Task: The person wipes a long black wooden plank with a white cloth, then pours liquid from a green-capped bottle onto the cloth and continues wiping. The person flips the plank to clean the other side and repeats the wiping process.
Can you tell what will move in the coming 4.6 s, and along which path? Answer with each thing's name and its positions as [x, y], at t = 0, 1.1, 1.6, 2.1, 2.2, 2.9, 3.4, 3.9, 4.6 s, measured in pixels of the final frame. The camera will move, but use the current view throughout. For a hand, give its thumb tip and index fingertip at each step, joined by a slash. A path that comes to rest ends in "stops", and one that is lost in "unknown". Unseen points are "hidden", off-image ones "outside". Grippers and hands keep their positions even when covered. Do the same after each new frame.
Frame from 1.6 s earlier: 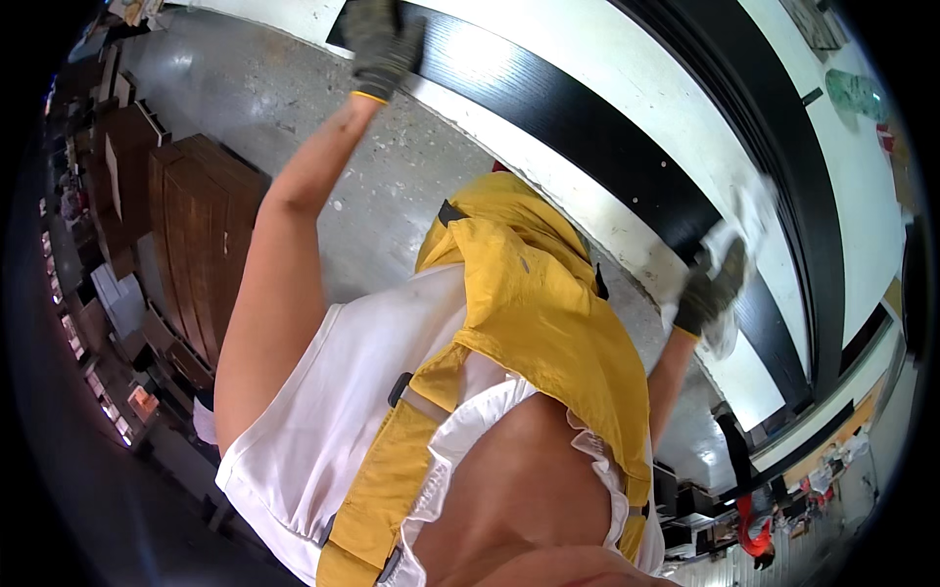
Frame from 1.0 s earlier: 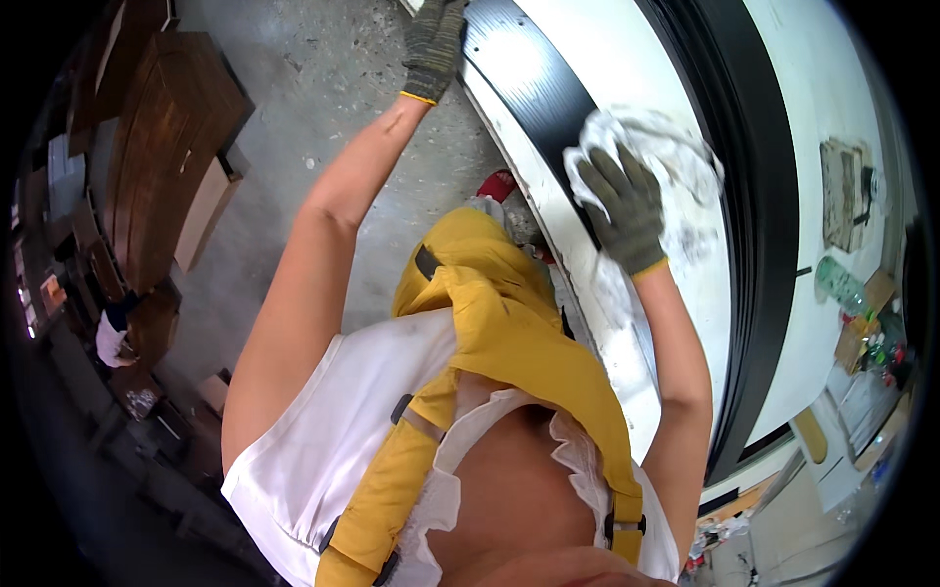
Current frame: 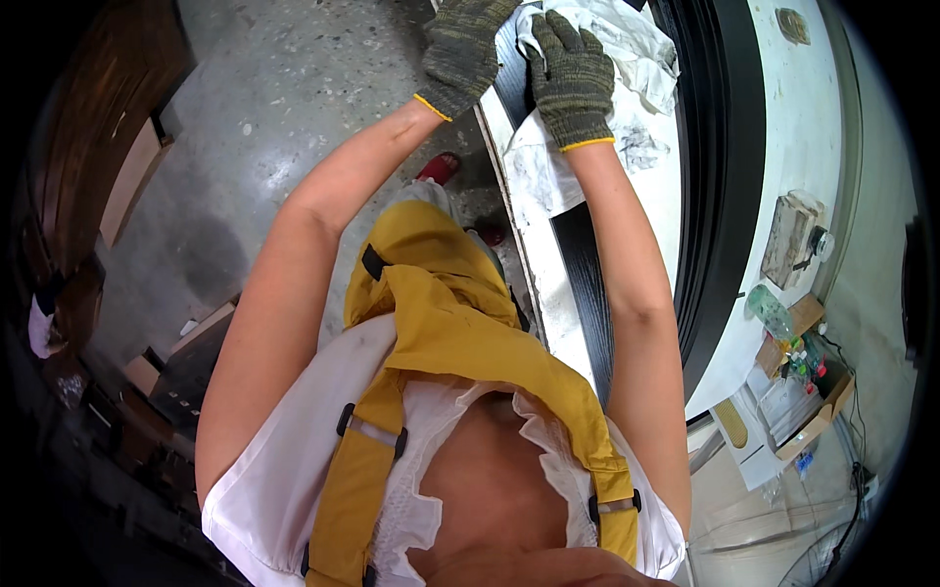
long black wooden plank: [579, 261] [561, 174] [560, 186] [525, 252] [526, 257] [569, 233] [580, 231] [567, 243] [527, 262]
white cloth: [617, 88] [645, 165] [611, 244] [680, 288] [730, 300] [761, 294] [779, 318] [758, 299] [749, 249]
green-capped plastic bottle: [770, 313] [770, 313] [770, 313] [770, 313] [770, 313] [781, 282] [809, 314] [771, 275] [770, 232]
left hand: [490, 31]/outside [483, 32]/[511, 0] [455, 33]/[448, 9] [329, 30]/[323, 8] [338, 20]/outside [448, 13]/outside [420, 1]/outside [408, 15]/outside [315, 44]/[316, 21]
right hand: [533, 52]/[536, 20] [597, 170]/[600, 133] [558, 253]/[578, 217] [715, 291]/[728, 273] [770, 321]/[781, 309] [800, 296]/[809, 298] [790, 305]/[799, 310] [796, 309]/[807, 314] [791, 246]/[802, 243]

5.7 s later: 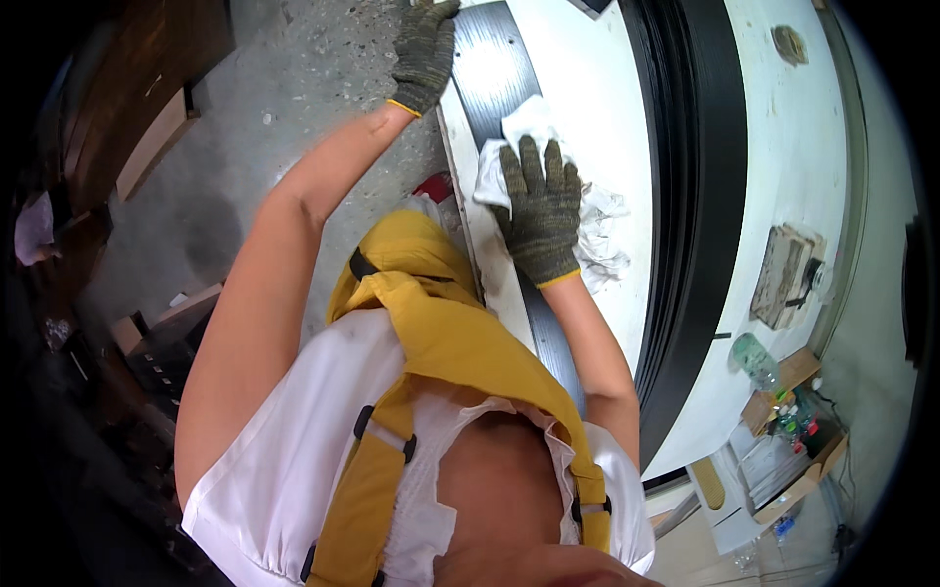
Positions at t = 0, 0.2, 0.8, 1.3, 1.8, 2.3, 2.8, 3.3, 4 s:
long black wooden plank: [536, 308] [538, 237] [527, 218] [521, 232] [525, 232] [520, 240] [521, 237] [507, 218] [491, 145]
white cloth: [566, 198] [567, 69] [523, 51] [503, 69] [515, 35] [530, 84] [501, 56] [518, 22] [519, 38]
left hand: [445, 25]/[450, 8] [451, 19]/outside [445, 26]/[448, 0] [437, 23]/outside [431, 22]/outside [425, 10]/outside [445, 26]/[444, 6] [435, 19]/[435, 2] [428, 18]/[428, 1]
right hand: [492, 205]/[507, 150] [478, 43]/[490, 5] [473, 47]/[483, 9] [481, 74]/[494, 33] [439, 28]/outside [485, 110]/[493, 67] [482, 60]/[485, 35] [442, 11]/outside [447, 9]/outside

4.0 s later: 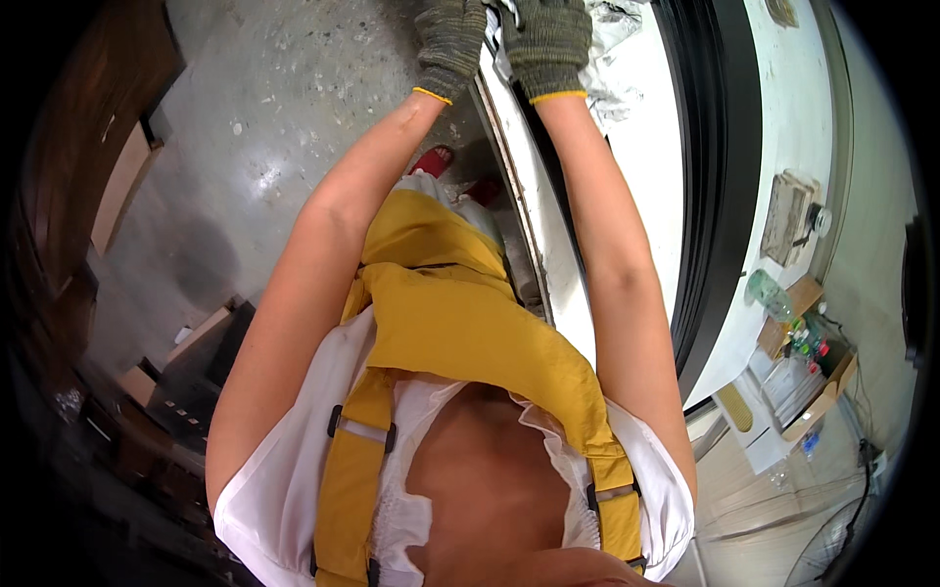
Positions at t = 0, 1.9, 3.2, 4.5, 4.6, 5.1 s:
long black wooden plank: [546, 150] [609, 271] [577, 235] [562, 230] [564, 232] [556, 210]
white cloth: [595, 51] [579, 206] [601, 323] [547, 353] [545, 345] [577, 272]
left hand: [475, 9]/outside [530, 154]/[583, 116] [499, 142]/[569, 138] [541, 94]/[555, 95] [546, 95]/[556, 94] [540, 141]/[581, 134]
right hand: [514, 6]/outside [562, 171]/[578, 151] [621, 289]/[631, 292] [550, 385]/[556, 386] [548, 370]/[557, 371] [586, 237]/[601, 236]

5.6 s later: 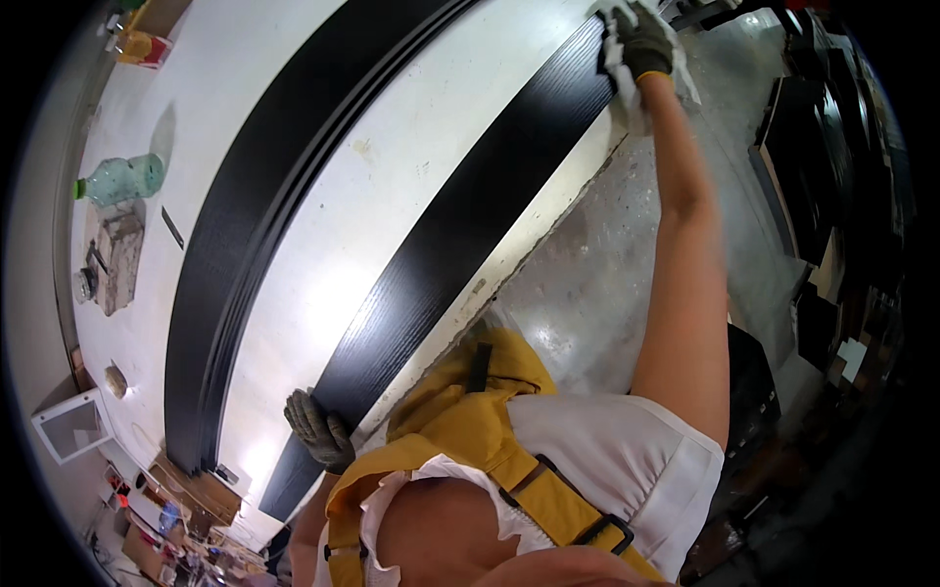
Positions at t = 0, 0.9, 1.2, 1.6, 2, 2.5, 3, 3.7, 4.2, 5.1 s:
long black wooden plank: [448, 242] [424, 293] [358, 372] [434, 299] [377, 321] [377, 306] [413, 284] [337, 410] [341, 412] [327, 402]
white cloth: [634, 59] [357, 345] [377, 368] [355, 371] [279, 472] [307, 483] [334, 393] [318, 423] [330, 426] [400, 335]
left hand: [331, 416]/[305, 395] [308, 412]/[284, 389] [424, 358]/[378, 329] [373, 358]/[347, 340] [281, 457]/[261, 453] [266, 472]/[255, 474] [370, 389]/[339, 377] [309, 410]/[300, 401] [310, 423]/[302, 410] [340, 465]/[286, 445]
right hand: [616, 13]/[628, 3] [355, 416]/[319, 395] [412, 330]/[398, 299] [464, 211]/[459, 185] [460, 189]/[454, 160] [461, 184]/[452, 157] [463, 184]/[456, 158] [246, 451]/[239, 457] [267, 452]/[249, 436] [379, 334]/[382, 294]

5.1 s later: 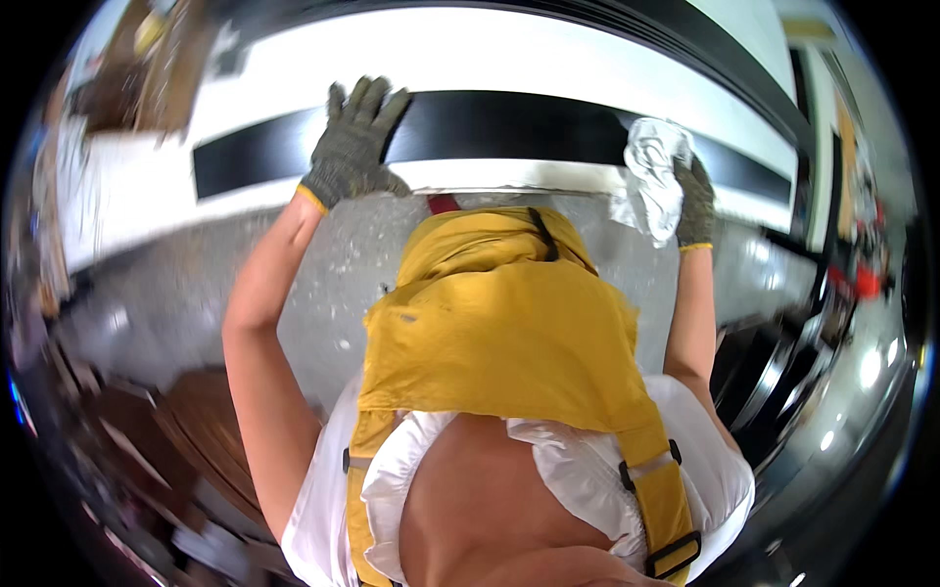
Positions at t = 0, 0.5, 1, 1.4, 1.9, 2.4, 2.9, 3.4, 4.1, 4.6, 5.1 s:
long black wooden plank: [507, 126] [553, 118] [554, 101] [560, 103] [610, 109] [596, 98] [658, 119] [655, 118] [669, 137] [655, 145] [639, 139]
white cloth: [651, 176] [628, 241] [645, 235] [628, 204] [600, 115] [719, 149] [634, 114] [776, 172] [693, 188] [625, 178] [630, 178]
left hand: [400, 188]/[404, 91] [384, 144]/[426, 97] [354, 113]/[399, 85] [334, 128]/[370, 97] [341, 124]/[365, 96] [359, 96]/[360, 74] [488, 114]/[489, 90] [485, 93]/[502, 74] [524, 111]/[553, 91] [531, 147]/[556, 89] [501, 136]/[496, 110]
right hand: [673, 162]/[677, 150] [639, 241]/[632, 230] [656, 236]/[651, 225] [648, 205]/[653, 194] [557, 98]/[570, 79] [729, 124]/[736, 130] [631, 98]/[634, 100] [786, 161]/[793, 163] [708, 179]/[699, 161] [647, 153]/[636, 150] [655, 157]/[643, 151]

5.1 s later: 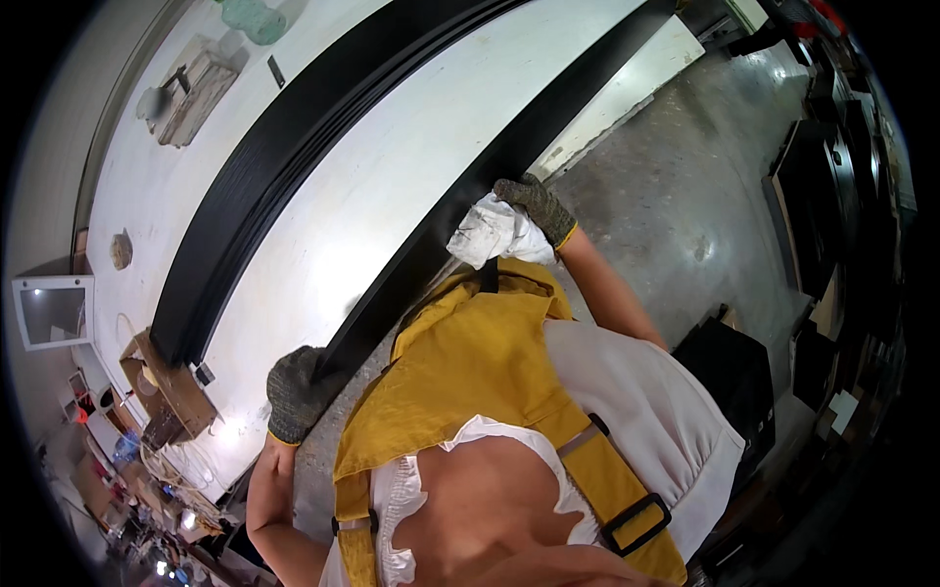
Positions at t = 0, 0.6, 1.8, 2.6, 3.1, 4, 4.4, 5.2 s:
long black wooden plank: [458, 205] [468, 183] [501, 186] [409, 274] [334, 335] [297, 372] [294, 373] [324, 272]
white cloth: [496, 233] [413, 258] [678, 39] [443, 236] [432, 233] [436, 218] [452, 311] [378, 301]
left hand: [344, 377]/[329, 360] [335, 363]/[329, 346] [324, 368]/[319, 356] [364, 312]/[367, 298] [269, 399]/[255, 388] [223, 457]/[225, 440] [244, 459]/[239, 460] [211, 489]/[215, 488]
right hand: [495, 190]/[486, 193] [401, 270]/[385, 229] [683, 21]/[690, 23] [457, 245]/[420, 218] [439, 250]/[408, 225] [430, 225]/[391, 185] [417, 299]/[412, 265] [357, 241]/[335, 270]

